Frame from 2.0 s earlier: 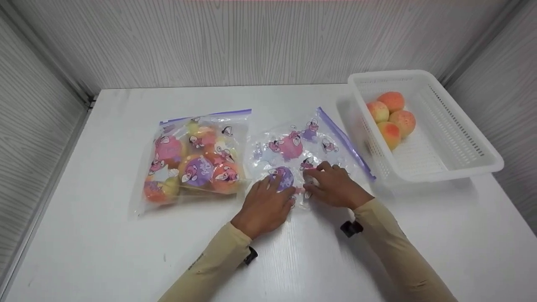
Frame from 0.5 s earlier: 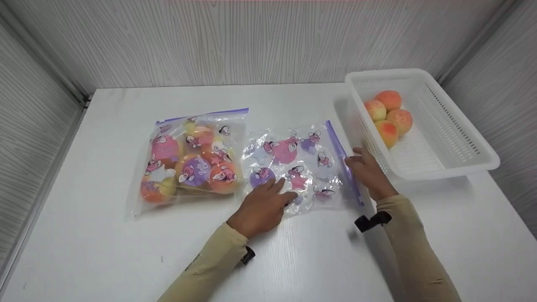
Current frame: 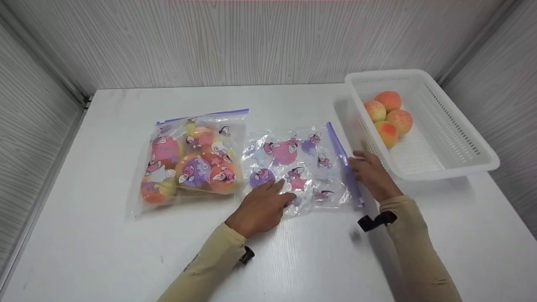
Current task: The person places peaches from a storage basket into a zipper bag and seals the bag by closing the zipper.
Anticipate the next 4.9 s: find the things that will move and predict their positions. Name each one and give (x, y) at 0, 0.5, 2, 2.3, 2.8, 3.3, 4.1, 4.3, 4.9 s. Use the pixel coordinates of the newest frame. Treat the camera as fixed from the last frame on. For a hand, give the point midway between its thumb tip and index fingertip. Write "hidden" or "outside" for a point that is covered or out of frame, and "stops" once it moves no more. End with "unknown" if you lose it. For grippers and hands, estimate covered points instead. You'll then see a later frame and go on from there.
clear printed zipper bag with purple zip: (297, 169) (298, 170) (294, 170) (293, 169) (292, 171) (292, 171) (290, 172) (287, 170) (283, 170)
left hand: (287, 197) (289, 192) (314, 137) (312, 136) (311, 140) (305, 144) (295, 143) (286, 143) (257, 142)
right hand: (347, 152) (344, 152) (323, 135) (318, 136) (309, 140) (308, 144) (312, 145) (314, 146) (323, 145)

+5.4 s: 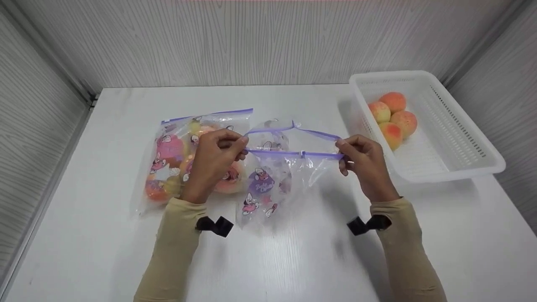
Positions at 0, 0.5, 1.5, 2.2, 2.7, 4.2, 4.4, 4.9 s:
clear printed zipper bag with purple zip: (282, 167) (291, 156) stops
left hand: (246, 136) (271, 128) (259, 129) (271, 130) (274, 132) (280, 130) stops
right hand: (333, 141) (334, 133) (335, 133) (332, 134) (331, 135) (390, 110) (385, 119) (383, 134)

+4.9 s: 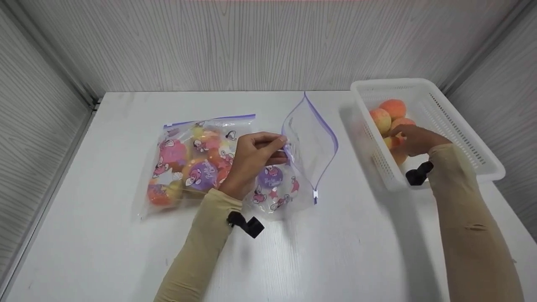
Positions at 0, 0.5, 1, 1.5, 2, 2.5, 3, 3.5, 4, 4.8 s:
yellow peach with red tip: (395, 148) (396, 150) (396, 151) (401, 141) (406, 117) (377, 96) (334, 113) (322, 125) (320, 131) (314, 149)
right hand: (384, 141) (384, 145) (387, 145) (397, 133) (407, 111) (382, 93) (341, 108) (327, 120) (320, 128) (320, 131)

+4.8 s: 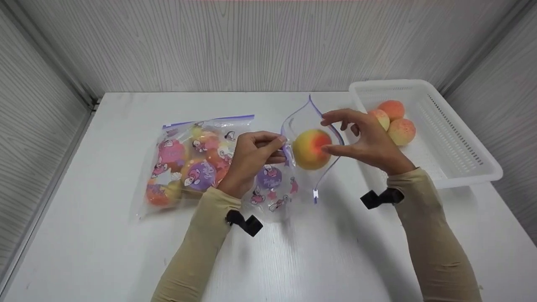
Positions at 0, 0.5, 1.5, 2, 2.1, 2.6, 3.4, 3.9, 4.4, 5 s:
yellow peach with red tip: (312, 149) (302, 172) stops
pale yellow and pink peach: (402, 132) (402, 132) (402, 132) (398, 132) (398, 132) (400, 136) (403, 147) (404, 150) (404, 154) (402, 149)
right hand: (318, 132) (333, 116) (396, 116) (392, 125) (393, 128) (400, 131) (403, 131) (401, 138) (398, 145) (399, 140)

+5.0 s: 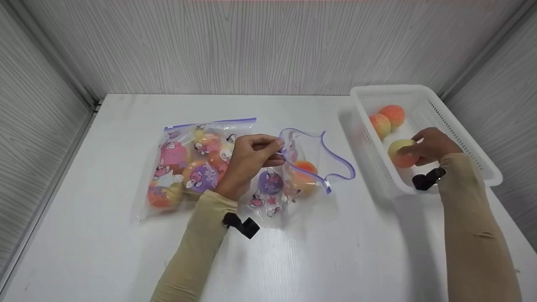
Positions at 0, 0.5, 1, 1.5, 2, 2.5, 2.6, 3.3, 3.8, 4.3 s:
pale yellow and pink peach: (404, 154) (412, 120) (390, 103) (355, 113) (336, 130) (327, 138) (327, 139) (291, 203) stops
right hand: (400, 144) (411, 112) (391, 101) (359, 113) (341, 128) (332, 136) (332, 136) (333, 134) (343, 127) (335, 162)

